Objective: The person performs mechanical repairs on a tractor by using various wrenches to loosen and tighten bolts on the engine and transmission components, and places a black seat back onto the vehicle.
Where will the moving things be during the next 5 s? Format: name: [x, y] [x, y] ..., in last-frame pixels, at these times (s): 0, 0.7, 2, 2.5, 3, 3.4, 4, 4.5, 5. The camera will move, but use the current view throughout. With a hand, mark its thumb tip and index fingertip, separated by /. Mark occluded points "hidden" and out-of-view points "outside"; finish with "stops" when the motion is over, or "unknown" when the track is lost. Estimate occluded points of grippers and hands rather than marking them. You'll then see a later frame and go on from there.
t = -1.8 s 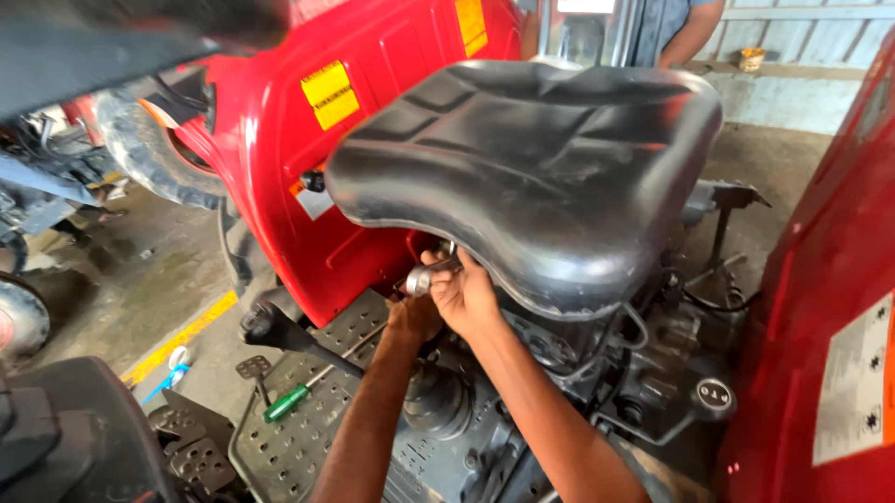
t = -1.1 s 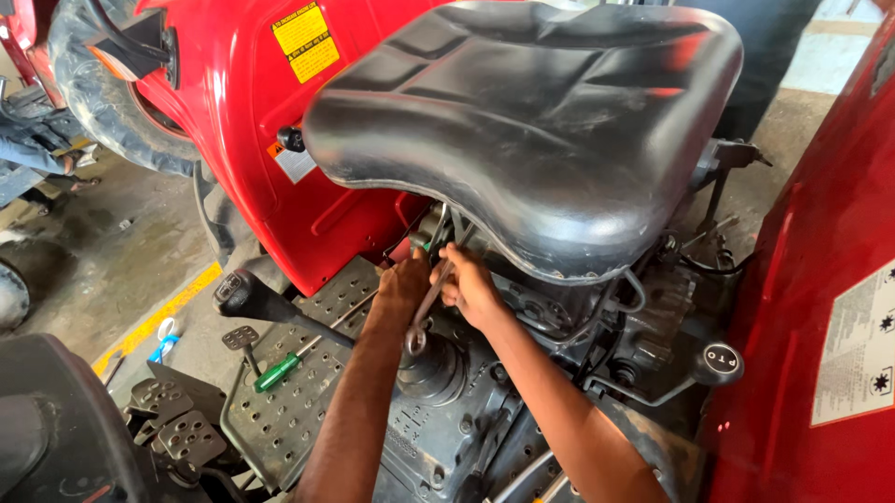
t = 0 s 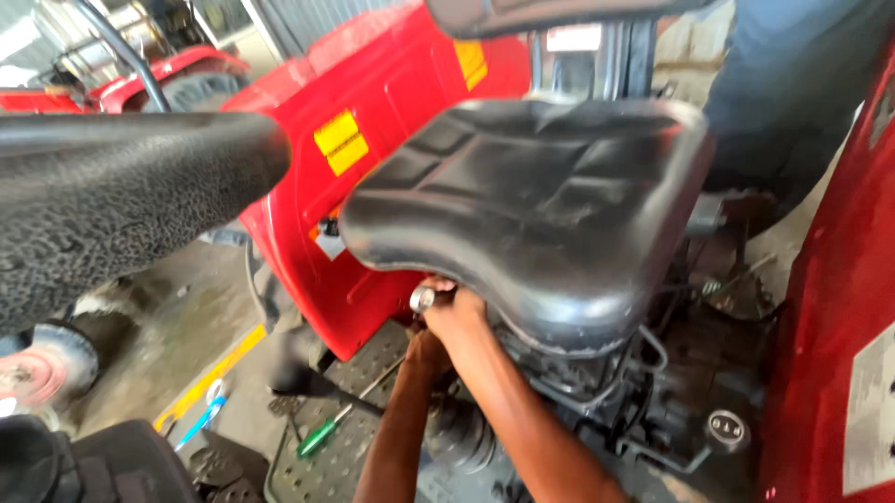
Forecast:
large steel combination wrench: [438, 296] [458, 344] [444, 302] [461, 341] [445, 333] [441, 320] [440, 312] [457, 360] [455, 347]
left hand: [455, 316]/[452, 299] [449, 312]/[439, 305] [455, 311]/[446, 300] [452, 318]/[448, 305] [448, 305]/[442, 290] [453, 312]/[452, 301] [458, 304]/[451, 300] [438, 312]/[431, 292] [442, 314]/[436, 298]
right hand: [463, 261]/[451, 262] [492, 282]/[481, 284] [490, 257]/[482, 262] [491, 278]/[478, 290] [483, 279]/[467, 294] [471, 285]/[457, 299] [471, 279]/[458, 281] [491, 292]/[476, 304] [488, 280]/[474, 295]

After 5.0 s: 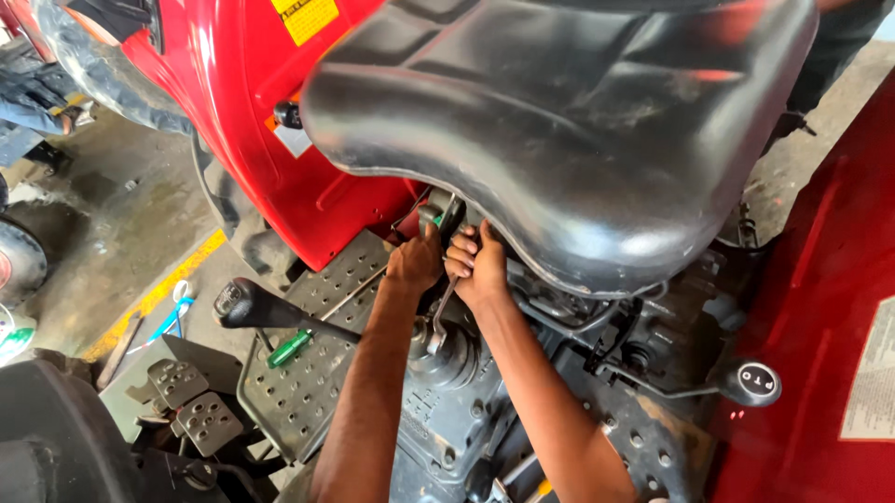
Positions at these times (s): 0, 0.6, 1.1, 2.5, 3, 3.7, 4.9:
large steel combination wrench: [450, 289] [440, 289] [422, 283] [431, 257] [484, 314] [605, 481] [621, 474]
left hand: [435, 251]/[428, 232] [437, 254]/[434, 237] [443, 267]/[432, 261] [451, 247]/[450, 244] [436, 229]/[425, 231] [512, 342]/[518, 342] [477, 237]/[482, 233]
right hand: [489, 215]/[473, 233] [482, 225]/[464, 242] [464, 237]/[436, 243] [476, 222]/[455, 227] [478, 276]/[470, 294] [592, 422]/[586, 417] outside/[636, 487]

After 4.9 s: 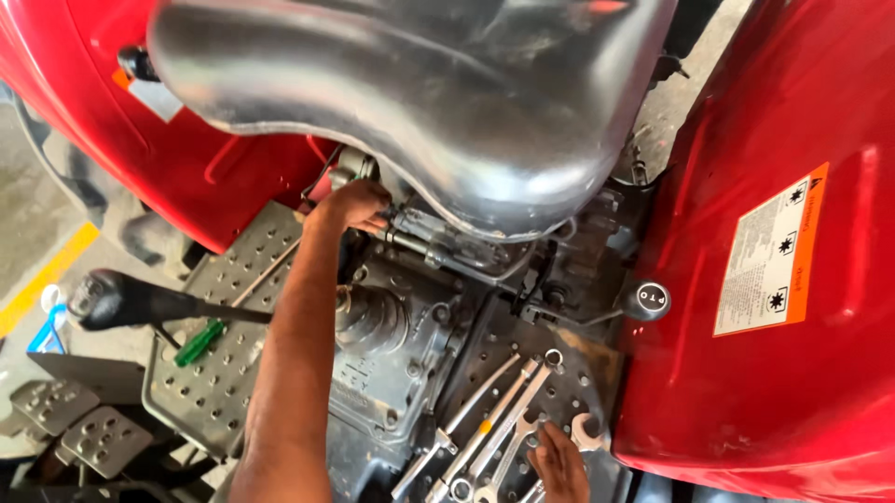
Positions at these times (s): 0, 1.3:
left hand: [386, 201]/[392, 197] [395, 193]/[378, 221]
right hand: [543, 448]/[549, 429] [463, 375]/[453, 371]

